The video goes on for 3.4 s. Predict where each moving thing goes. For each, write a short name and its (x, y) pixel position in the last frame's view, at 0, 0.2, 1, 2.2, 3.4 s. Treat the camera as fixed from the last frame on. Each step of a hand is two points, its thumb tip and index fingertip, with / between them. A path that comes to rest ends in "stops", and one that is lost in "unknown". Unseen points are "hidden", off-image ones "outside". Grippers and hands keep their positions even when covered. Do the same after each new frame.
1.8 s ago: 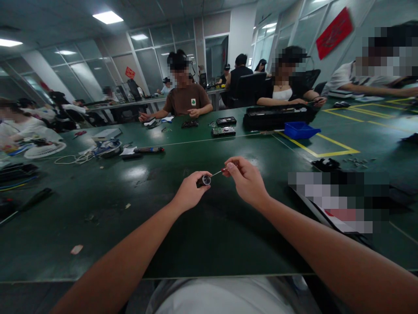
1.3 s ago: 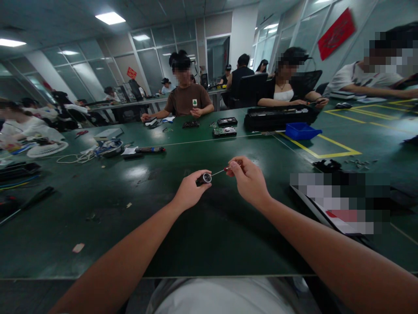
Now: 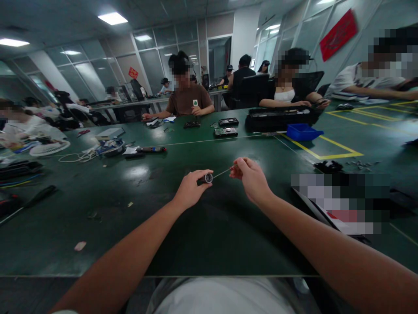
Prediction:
black cylindrical part with silver rim: (206, 179) (206, 178) (206, 180) (207, 178) (214, 172)
left hand: (210, 184)/(214, 172) (211, 184)/(213, 171) (211, 186)/(213, 173) (211, 183)/(213, 172) (219, 174)/(218, 175)
right hand: (237, 157)/(234, 163) (235, 158)/(232, 163) (229, 164)/(226, 170) (238, 157)/(235, 163) (244, 154)/(239, 159)

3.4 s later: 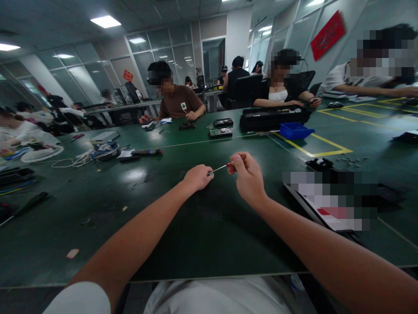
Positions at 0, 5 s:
small red-handled screwdriver: (225, 166) (221, 173)
right hand: (235, 155)/(231, 160) (227, 158)/(225, 166)

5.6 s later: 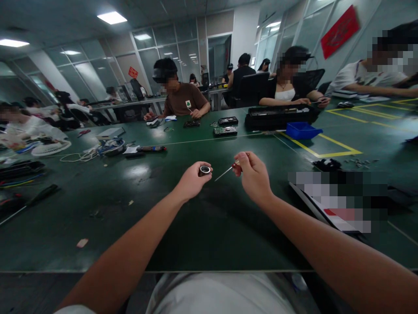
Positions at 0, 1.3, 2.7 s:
small red-handled screwdriver: (229, 170) (223, 171) (230, 161)
black cylindrical part with silver rim: (204, 170) (206, 178) (207, 176)
right hand: (239, 151)/(235, 161) (229, 163)/(226, 168) (246, 151)/(241, 155)

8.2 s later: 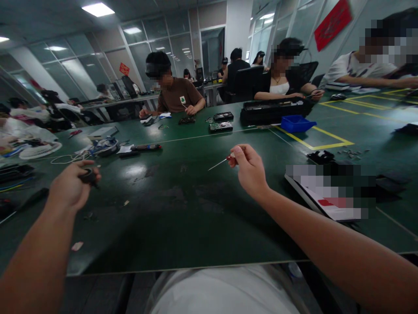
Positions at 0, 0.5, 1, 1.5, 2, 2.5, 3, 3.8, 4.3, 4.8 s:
black cylindrical part with silver rim: (89, 178) (204, 174) (202, 175) (203, 175) (202, 176) (204, 176) (202, 175) (201, 176) (201, 180) (207, 187)
left hand: (96, 174)/(93, 164) (206, 182)/(209, 167) (208, 180)/(209, 169) (208, 181)/(209, 169) (207, 181)/(209, 169) (208, 180)/(211, 168) (207, 180)/(209, 168) (206, 180)/(207, 170) (207, 184)/(208, 175) (212, 191)/(213, 186)
right hand: (235, 147)/(231, 153) (236, 146)/(233, 153) (226, 154)/(224, 157) (224, 160)/(222, 163) (224, 157)/(218, 160) (232, 149)/(229, 157) (228, 153)/(226, 157) stops

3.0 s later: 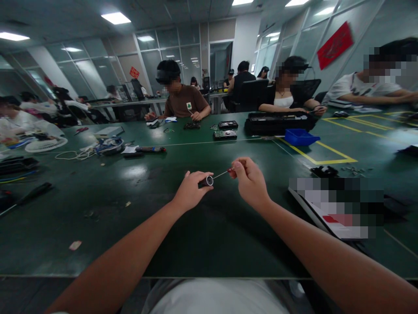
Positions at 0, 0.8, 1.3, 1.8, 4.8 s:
black cylindrical part with silver rim: (207, 181) (206, 182) (205, 187) (211, 194) hidden
left hand: (211, 187)/(214, 175) (210, 187)/(211, 176) (212, 191)/(213, 181) (216, 198)/(217, 193) unknown

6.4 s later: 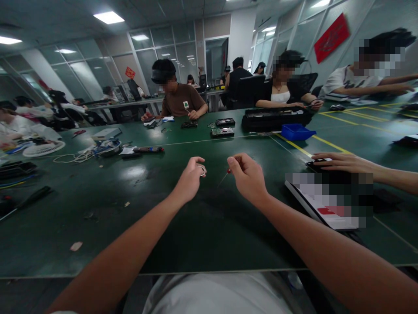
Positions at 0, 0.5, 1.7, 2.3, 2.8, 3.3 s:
left hand: (201, 171)/(204, 162) (209, 182)/(212, 172) stops
right hand: (229, 158)/(229, 166) (229, 160)/(226, 163) (228, 162)/(224, 164) (237, 154)/(233, 160) (234, 158)/(230, 162) (229, 162)/(227, 165)

